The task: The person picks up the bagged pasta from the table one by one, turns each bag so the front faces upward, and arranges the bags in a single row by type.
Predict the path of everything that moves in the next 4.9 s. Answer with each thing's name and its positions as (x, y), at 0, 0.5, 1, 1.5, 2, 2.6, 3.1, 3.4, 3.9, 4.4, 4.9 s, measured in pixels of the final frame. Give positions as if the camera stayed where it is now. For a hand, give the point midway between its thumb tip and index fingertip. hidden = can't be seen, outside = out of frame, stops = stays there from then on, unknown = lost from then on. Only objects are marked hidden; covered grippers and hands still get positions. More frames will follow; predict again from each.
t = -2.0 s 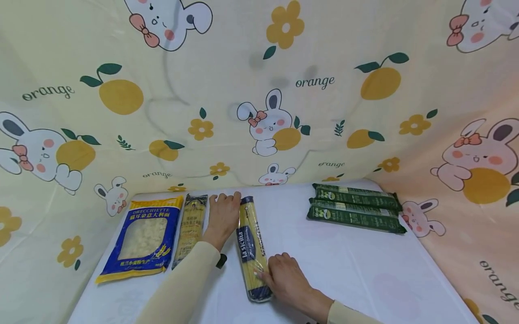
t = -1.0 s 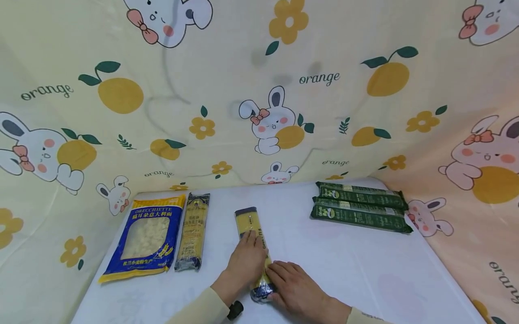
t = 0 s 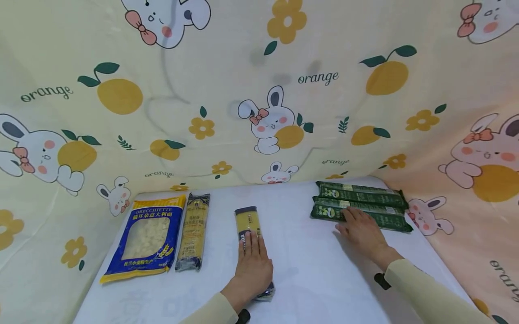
yellow spaghetti bag with navy label: (253, 252) (233, 239) (223, 231) stops
green Olivoila spaghetti bag: (361, 215) (361, 215) (361, 215) (361, 215) (346, 222) (302, 234) (298, 235) (294, 237) (274, 261) stops
left hand: (271, 248) (248, 237) (239, 229) unknown
right hand: (345, 219) (359, 220) (357, 214) (356, 217) (339, 225) (298, 238) (318, 228) (319, 239) (291, 291) (285, 291) (287, 292)

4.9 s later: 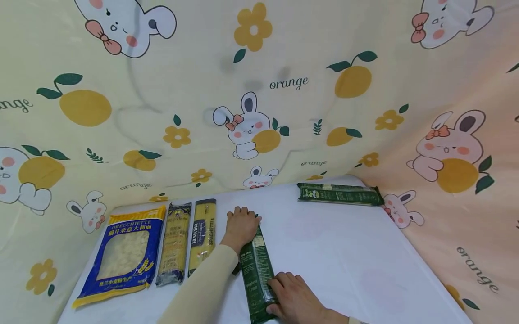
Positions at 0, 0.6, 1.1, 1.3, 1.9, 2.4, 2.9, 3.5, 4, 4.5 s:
green Olivoila spaghetti bag: (255, 265) (255, 265) (250, 240) (249, 237) (255, 227) (259, 228) (253, 233) (246, 232) (243, 234) (248, 245)
left hand: (261, 217) (255, 213) (248, 188) (248, 186) (255, 179) (264, 182) (252, 185) (240, 190) (231, 191) (232, 196)
right hand: (271, 295) (271, 296) (273, 272) (273, 275) (276, 268) (276, 268) (262, 273) (264, 253) (264, 259) (271, 264)

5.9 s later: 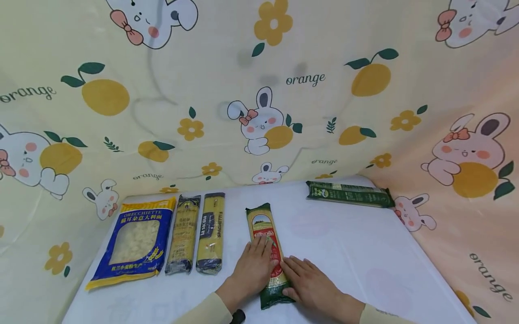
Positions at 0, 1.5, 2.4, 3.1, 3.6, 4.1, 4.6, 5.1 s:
green Olivoila spaghetti bag: (268, 254) (244, 232) stops
green Olivoila spaghetti bag: (349, 193) (349, 193) (349, 194) (349, 194) (338, 203) (328, 210) (318, 220) (297, 240)
left hand: (278, 250) (255, 229) stops
right hand: (285, 275) (259, 252) (339, 203) (349, 200) (337, 211) (327, 217) (315, 233) (302, 254)

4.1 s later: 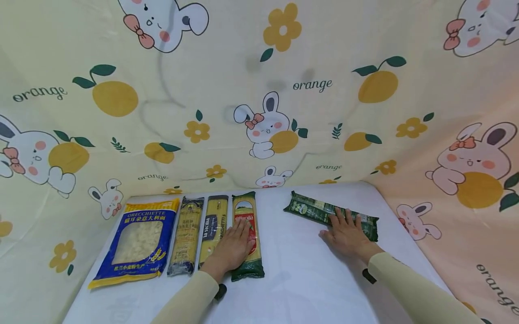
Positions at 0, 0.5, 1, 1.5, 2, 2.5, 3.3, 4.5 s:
green Olivoila spaghetti bag: (332, 215) (322, 225) (300, 245) (288, 260) (288, 260) (291, 261) (294, 262) (291, 232)
left hand: (256, 232) (257, 233) (257, 232) (256, 232) (263, 228) (282, 216) (290, 212) (288, 179)
right hand: (331, 222) (318, 238) (305, 260) (286, 279) (287, 280) (310, 287) (315, 297) (307, 271)

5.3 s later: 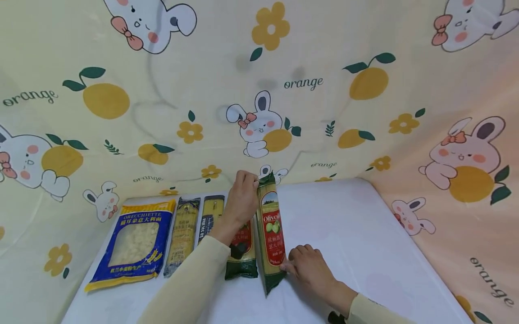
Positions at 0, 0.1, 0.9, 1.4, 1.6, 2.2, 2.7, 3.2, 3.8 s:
green Olivoila spaghetti bag: (272, 232) (271, 231) (265, 238) (277, 251) (280, 248) (281, 255) (275, 241) (273, 231) (272, 230)
left hand: (263, 183) (261, 184) (251, 191) (264, 200) (267, 197) (282, 244) (279, 245) (276, 233) (275, 233)
right hand: (289, 266) (288, 263) (283, 272) (295, 283) (296, 282) (291, 271) (283, 258) (280, 245) unknown

